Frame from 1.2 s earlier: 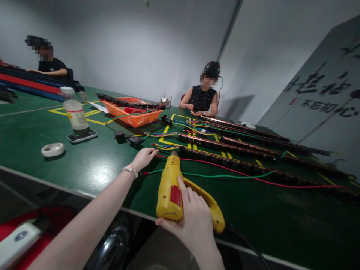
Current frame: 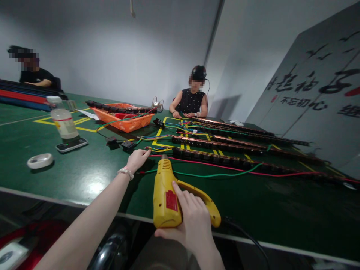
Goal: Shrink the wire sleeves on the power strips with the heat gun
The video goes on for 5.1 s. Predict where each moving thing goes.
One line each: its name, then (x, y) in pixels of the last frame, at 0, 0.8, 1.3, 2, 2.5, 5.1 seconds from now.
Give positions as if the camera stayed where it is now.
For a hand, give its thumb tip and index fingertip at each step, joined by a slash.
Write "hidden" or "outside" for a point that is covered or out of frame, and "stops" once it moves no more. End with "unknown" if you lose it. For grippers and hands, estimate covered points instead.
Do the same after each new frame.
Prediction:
yellow heat gun: (171, 196) (196, 200) (156, 195) (176, 198) (208, 201) (167, 200)
right hand: (155, 231)/(174, 183) (185, 236)/(202, 186) (135, 241)/(162, 181) (160, 236)/(180, 182) (195, 226)/(216, 189) (145, 234)/(173, 185)

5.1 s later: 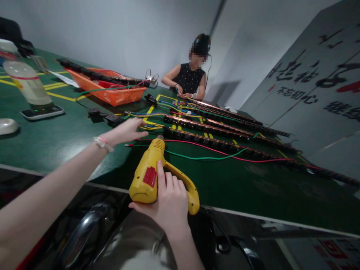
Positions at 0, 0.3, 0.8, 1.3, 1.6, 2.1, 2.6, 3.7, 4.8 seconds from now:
yellow heat gun: (153, 174) (143, 171) (139, 169) (152, 169) (169, 169) (182, 174) (162, 172) (153, 170) (159, 170)
right hand: (128, 203)/(160, 161) (119, 203)/(150, 155) (118, 204)/(145, 155) (134, 204)/(158, 156) (151, 200)/(174, 158) (200, 184)/(200, 179) (175, 188)/(178, 179) (166, 188)/(173, 176) (166, 189)/(179, 179)

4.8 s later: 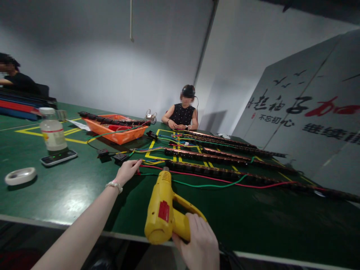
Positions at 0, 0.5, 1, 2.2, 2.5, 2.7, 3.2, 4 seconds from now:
yellow heat gun: (165, 208) (139, 210) (156, 210) (159, 208) (141, 209) (141, 209) (170, 210) (170, 210)
right hand: (173, 231)/(186, 217) (146, 233)/(161, 216) (166, 227)/(177, 216) (166, 232)/(180, 218) (150, 231)/(164, 214) (149, 232)/(164, 215) (179, 234)/(191, 220) (179, 235)/(193, 221)

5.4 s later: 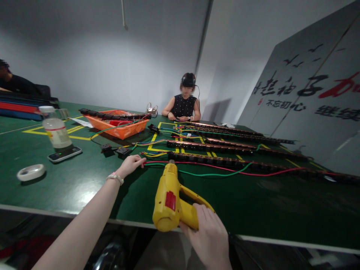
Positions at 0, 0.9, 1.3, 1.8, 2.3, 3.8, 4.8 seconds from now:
yellow heat gun: (171, 198) (168, 197) (144, 198) (144, 200) (169, 196) (155, 187) (155, 186)
left hand: (147, 159)/(143, 168) (146, 156)/(141, 167) (146, 157)/(141, 167) (146, 157)/(140, 167) (146, 157)/(138, 168) (146, 157)/(143, 162) (146, 158)/(150, 155)
right hand: (181, 220)/(193, 207) (176, 218)/(190, 206) (151, 218)/(166, 203) (153, 221)/(166, 206) (178, 216)/(190, 204) (162, 203)/(174, 194) (162, 203)/(174, 194)

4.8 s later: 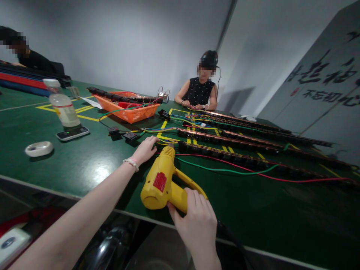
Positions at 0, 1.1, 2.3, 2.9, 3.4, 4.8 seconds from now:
yellow heat gun: (163, 180) (173, 188) (149, 192) (170, 190) (181, 185) (150, 191)
left hand: (155, 147)/(159, 143) (151, 141)/(148, 151) (148, 140)/(146, 150) stops
right hand: (170, 201)/(184, 191) (181, 209)/(195, 197) (160, 214)/(175, 195) (180, 212)/(193, 197) (189, 206)/(202, 196) (160, 214)/(175, 196)

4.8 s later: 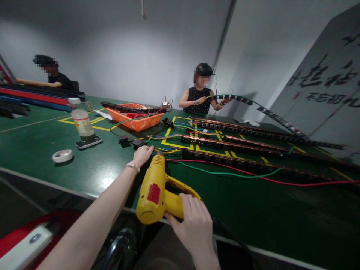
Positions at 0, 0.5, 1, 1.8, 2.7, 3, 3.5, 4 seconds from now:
yellow heat gun: (156, 191) (180, 187) (181, 186) (172, 186) (153, 190) (165, 189) (186, 187) (187, 188)
right hand: (166, 211)/(179, 196) (188, 206)/(201, 196) (190, 209)/(201, 193) (152, 217)/(178, 173) (134, 232)/(161, 175) (146, 230)/(171, 176) (169, 215)/(192, 175) (169, 215)/(193, 176)

